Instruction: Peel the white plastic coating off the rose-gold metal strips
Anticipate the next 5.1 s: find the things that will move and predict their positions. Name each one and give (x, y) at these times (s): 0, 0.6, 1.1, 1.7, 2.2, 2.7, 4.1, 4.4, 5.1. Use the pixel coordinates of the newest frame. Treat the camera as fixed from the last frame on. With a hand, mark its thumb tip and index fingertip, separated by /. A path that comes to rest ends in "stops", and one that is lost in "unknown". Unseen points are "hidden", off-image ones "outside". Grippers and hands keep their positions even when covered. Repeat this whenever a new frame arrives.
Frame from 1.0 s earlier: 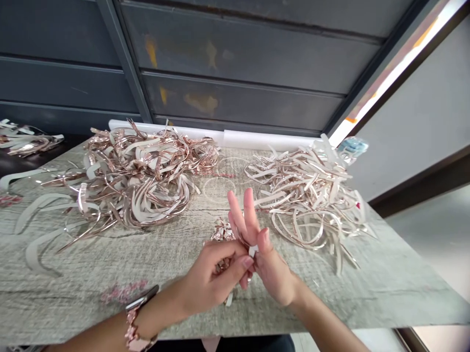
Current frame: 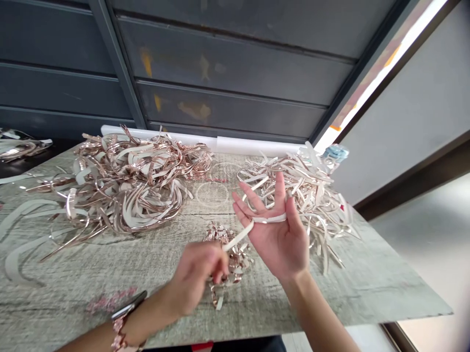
white-coated rose-gold strip: (261, 221) (242, 236) (259, 246) (254, 241) (267, 233) (262, 233) (248, 228) (256, 222) (260, 216)
left hand: (216, 244)/(222, 273) (230, 236)/(224, 243) (241, 257)/(238, 265) (246, 269)/(236, 278) (244, 265)/(237, 275) (225, 230)/(213, 213) (242, 249)/(236, 271) (242, 255)/(232, 276) (213, 237)/(214, 234)
right hand: (289, 196)/(277, 174) (251, 225)/(231, 197) (237, 257)/(213, 204) (274, 207)/(256, 180) (298, 190)/(275, 171) (289, 199)/(257, 175) (266, 203)/(250, 186) (277, 195)/(255, 182) (293, 191)/(272, 174)

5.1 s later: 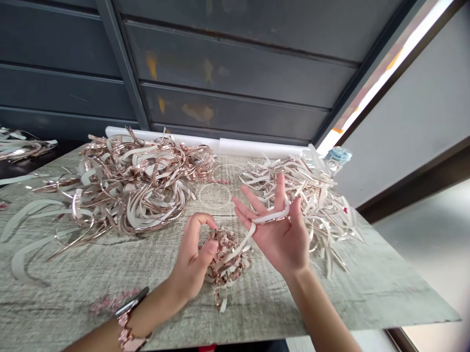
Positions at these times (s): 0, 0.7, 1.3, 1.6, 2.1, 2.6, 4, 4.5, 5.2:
white-coated rose-gold strip: (264, 219) (253, 236) (264, 241) (271, 239) (262, 238) (251, 228) hidden hidden hidden
left hand: (218, 239)/(219, 236) (246, 259)/(237, 270) (251, 274)/(238, 283) (248, 277)/(237, 285) (241, 260)/(241, 249) (232, 240)/(237, 250) (226, 239)/(239, 238) (243, 261)/(242, 245) (243, 266)/(242, 244)
right hand: (298, 194)/(276, 177) (258, 209)/(224, 198) (275, 200)/(253, 179) (289, 193)/(267, 173) (278, 204)/(249, 184) (264, 205)/(225, 206) (307, 218)/(303, 195) (314, 158)/(311, 165) (282, 173)/(282, 170)

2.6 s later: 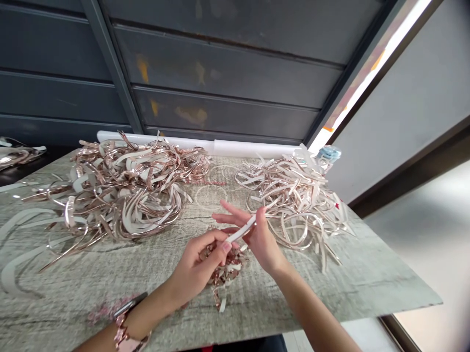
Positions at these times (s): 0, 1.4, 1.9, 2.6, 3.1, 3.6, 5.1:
white-coated rose-gold strip: (246, 228) hidden hidden hidden (300, 144) (332, 194) hidden
left hand: (228, 241)/(234, 250) (223, 240)/(236, 238) (240, 260)/(238, 244) (240, 266)/(239, 243) (240, 265)/(239, 243) (241, 264)/(241, 243) (175, 204)/(174, 206)
right hand: (258, 205)/(221, 207) (298, 216)/(293, 194) (304, 157)/(302, 164) (276, 172)/(276, 169) (292, 160)/(290, 159) (325, 202)/(322, 198) (234, 223)/(207, 228)

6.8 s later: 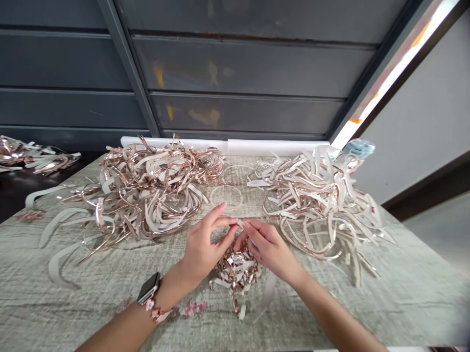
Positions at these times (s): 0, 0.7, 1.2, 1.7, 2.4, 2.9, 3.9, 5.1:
white-coated rose-gold strip: (258, 252) (262, 259) (269, 259) (274, 265) (279, 291) (283, 291) (279, 288) (246, 253)
left hand: (234, 227)/(226, 203) (233, 231)/(235, 222) (231, 231)/(237, 224) (232, 230)/(240, 231) (229, 230)/(217, 228) (235, 234)/(233, 234) (235, 232)/(230, 240) (240, 244)/(242, 258)
right hand: (241, 221)/(237, 237) (242, 229)/(241, 249) (242, 228)/(241, 246) (242, 230)/(235, 245) (239, 232)/(236, 252) (241, 232)/(235, 257) (240, 235)/(240, 253) (245, 245)/(230, 229)

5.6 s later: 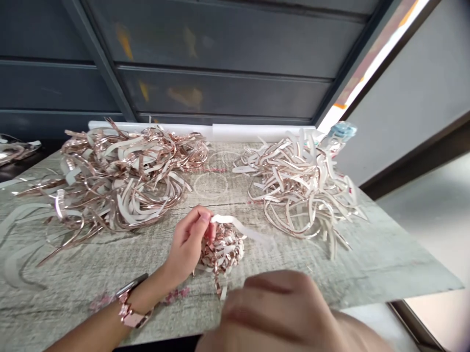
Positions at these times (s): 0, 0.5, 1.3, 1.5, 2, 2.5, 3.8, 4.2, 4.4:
white-coated rose-gold strip: (235, 224) (215, 212) (229, 197) (234, 206) (240, 214) (235, 217) (251, 202) (242, 216) (251, 215)
left hand: (208, 212)/(211, 230) (200, 210)/(208, 223) (214, 221)/(218, 230) (210, 221)/(216, 232) (212, 233)/(214, 252) (203, 202)/(200, 221) (168, 190)/(182, 196) (227, 229)/(224, 229) (222, 226)/(225, 228)

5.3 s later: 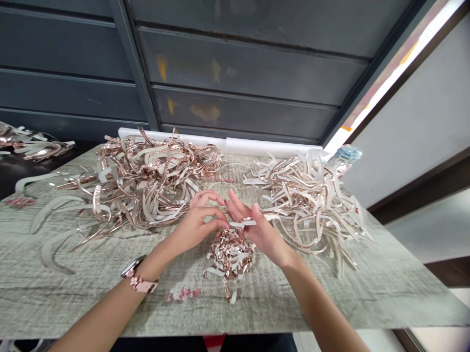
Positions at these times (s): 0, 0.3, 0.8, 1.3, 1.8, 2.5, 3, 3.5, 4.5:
white-coated rose-gold strip: (251, 222) (250, 219) (254, 216) (262, 214) (267, 210) (261, 222) (256, 225) (255, 224) (255, 211)
left hand: (228, 220)/(224, 226) (227, 220)/(224, 225) (228, 223)/(225, 226) (228, 224)/(225, 226) (214, 197)/(221, 199) (236, 222)/(236, 226) (233, 217)/(232, 222) (231, 216)/(228, 221) (223, 209)/(217, 216)
right hand: (254, 200)/(227, 192) (263, 194)/(238, 185) (271, 189)/(248, 179) (288, 183)/(264, 170) (288, 186)/(268, 170) (247, 208)/(224, 200) (260, 198)/(227, 202) (270, 193)/(241, 209) (284, 186)/(264, 184)

